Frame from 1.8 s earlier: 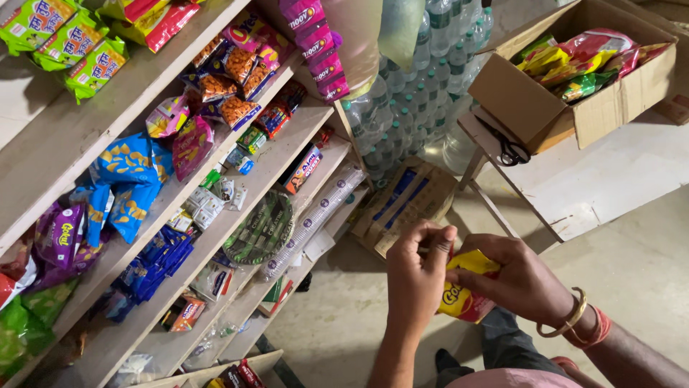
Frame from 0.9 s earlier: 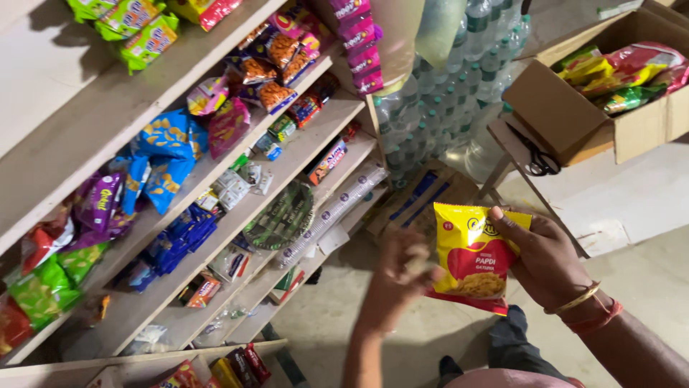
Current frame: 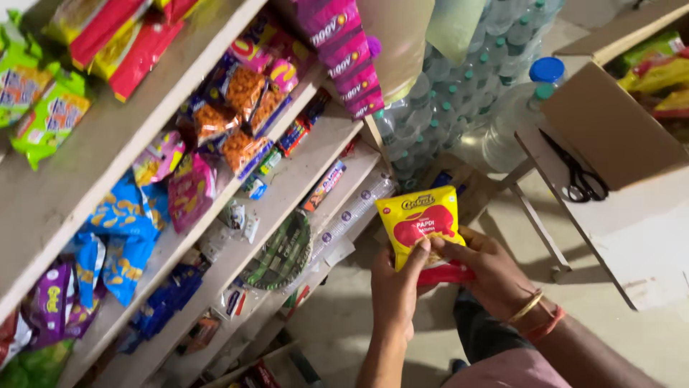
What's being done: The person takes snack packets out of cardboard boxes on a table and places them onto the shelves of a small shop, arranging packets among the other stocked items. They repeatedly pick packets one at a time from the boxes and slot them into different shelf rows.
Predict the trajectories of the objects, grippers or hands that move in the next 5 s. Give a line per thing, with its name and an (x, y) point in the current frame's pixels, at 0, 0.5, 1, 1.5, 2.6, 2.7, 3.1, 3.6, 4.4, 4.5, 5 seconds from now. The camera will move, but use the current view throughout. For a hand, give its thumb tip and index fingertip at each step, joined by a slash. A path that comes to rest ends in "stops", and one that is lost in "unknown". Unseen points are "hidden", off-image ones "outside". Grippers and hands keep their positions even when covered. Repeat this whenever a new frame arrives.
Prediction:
yellow and red Gokul snack packet: (426, 233) (396, 176) (353, 139) (291, 121) (96, 43) (82, 29) (86, 7) outside outside outside outside
left hand: (427, 247)/(420, 236) (374, 194)/(379, 188) (339, 166)/(338, 154) (258, 125)/(263, 111) (68, 68)/(62, 65) (56, 56)/(47, 64) (68, 37)/(67, 28) (102, 25)/outside (95, 10)/outside (97, 9)/outside (79, 21)/outside
right hand: (445, 240)/(432, 232) (421, 168)/(410, 161) (389, 165)/(387, 129) (342, 142)/(338, 101) (265, 81)/(224, 19) (270, 82)/(226, 24) (272, 80)/(228, 29) (273, 85)/(219, 23) (279, 81)/(228, 25) stops

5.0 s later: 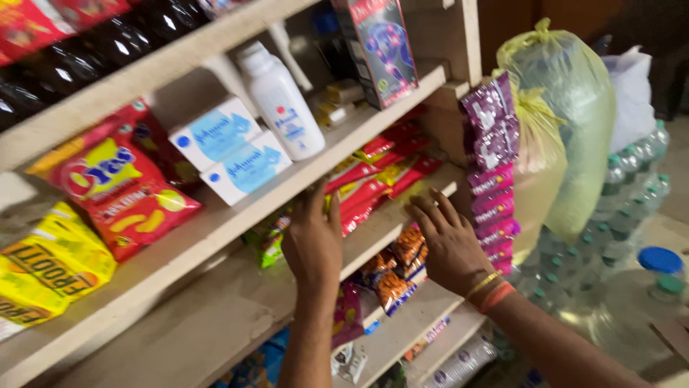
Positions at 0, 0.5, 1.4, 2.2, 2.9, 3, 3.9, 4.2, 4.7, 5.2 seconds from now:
left hand: (333, 196)/(323, 176) (336, 206)/(335, 182) (392, 249)/(376, 207) (409, 275)/(399, 237) (476, 356)/(458, 315) outside/(509, 360) outside outside outside outside
right hand: (435, 245)/(412, 204) (437, 243)/(412, 201) (433, 239)/(423, 201) (417, 237)/(430, 201) unknown

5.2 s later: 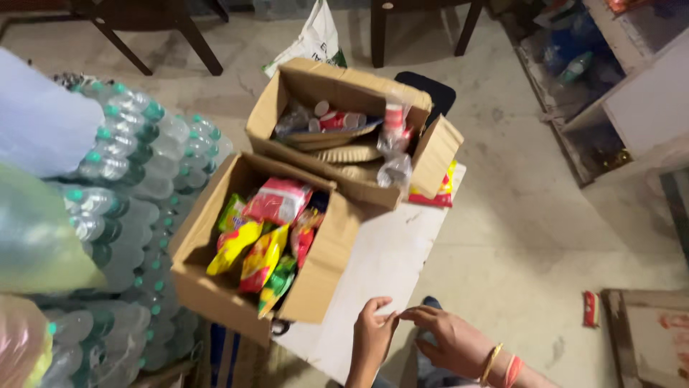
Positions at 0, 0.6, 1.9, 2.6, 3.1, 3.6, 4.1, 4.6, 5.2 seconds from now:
yellow and red Gokul snack packet: (436, 190) (448, 180) outside outside (324, 356) (332, 340) outside outside outside
left hand: (400, 307)/(392, 292) (391, 356)/(381, 352) outside outside (281, 378)/(292, 373) (358, 378)/(347, 366) outside outside outside
right hand: (417, 339)/(396, 308) (420, 220)/(415, 185) outside outside (358, 331)/(347, 323) (368, 319)/(362, 324) outside outside outside

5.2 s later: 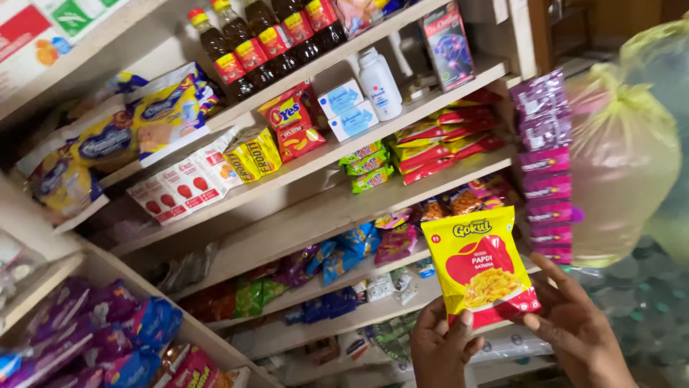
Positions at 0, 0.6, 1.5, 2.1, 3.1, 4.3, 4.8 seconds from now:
yellow and red Gokul snack packet: (480, 267) (455, 234) (410, 195) (414, 185) (419, 141) (424, 138) (434, 137)
left hand: (465, 312)/(454, 296) (440, 275)/(434, 258) (396, 224)/(375, 194) (402, 210)/(399, 213) (404, 150)/(398, 135) (423, 165)/(412, 141) (427, 135)/(409, 130)
right hand: (528, 321)/(534, 259) (485, 259)/(491, 227) (460, 223)/(460, 188) (443, 220)/(436, 186) (449, 224)/(435, 181) (441, 233)/(437, 188) (441, 235)/(434, 190)

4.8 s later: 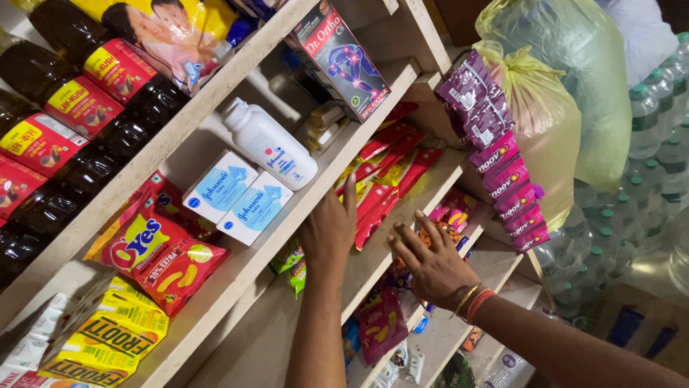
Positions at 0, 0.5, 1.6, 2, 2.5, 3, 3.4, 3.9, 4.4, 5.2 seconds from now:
left hand: (353, 177)/(327, 180) (363, 194)/(333, 172) (288, 329)/(249, 321) (271, 343)/(232, 337) (287, 339)/(253, 330) (287, 344)/(263, 328) (272, 384)/(239, 371) outside outside outside
right hand: (419, 278)/(387, 232) (413, 274)/(386, 240) (427, 255)/(404, 215) (416, 253)/(399, 212) (367, 350)/(324, 312) outside/(289, 342) outside outside/(557, 370) outside outside

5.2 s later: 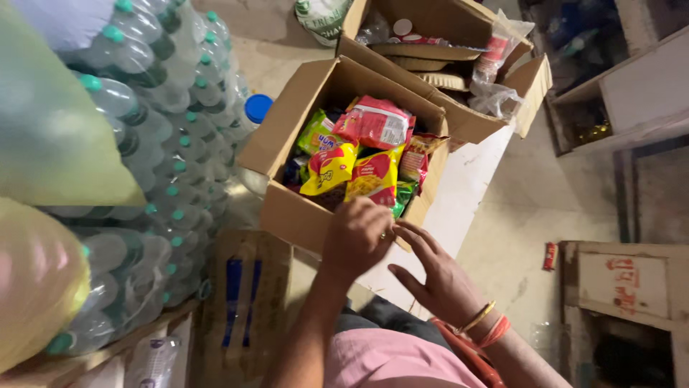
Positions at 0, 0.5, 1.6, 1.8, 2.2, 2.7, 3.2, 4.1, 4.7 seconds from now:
red and cream snack packet: (418, 157) (418, 157) (383, 166) (387, 165) (393, 170) (398, 189) (401, 204) (386, 294) outside
yellow snack packet with red patch: (375, 178) (366, 156) (332, 160) stops
left hand: (388, 223)/(383, 218) (357, 197)/(351, 185) (373, 186)/(350, 182) (365, 180)/(354, 183) (361, 176)/(359, 183) (359, 179)/(372, 187) (356, 213)/(374, 208) (359, 309)/(346, 294) outside
right hand: (393, 269)/(398, 228) (425, 196)/(435, 157) (376, 225)/(369, 195) (384, 234)/(377, 197) (385, 229)/(385, 197) (404, 217)/(401, 189) (422, 199)/(406, 185) (435, 239)/(401, 258) (400, 346)/(371, 336)

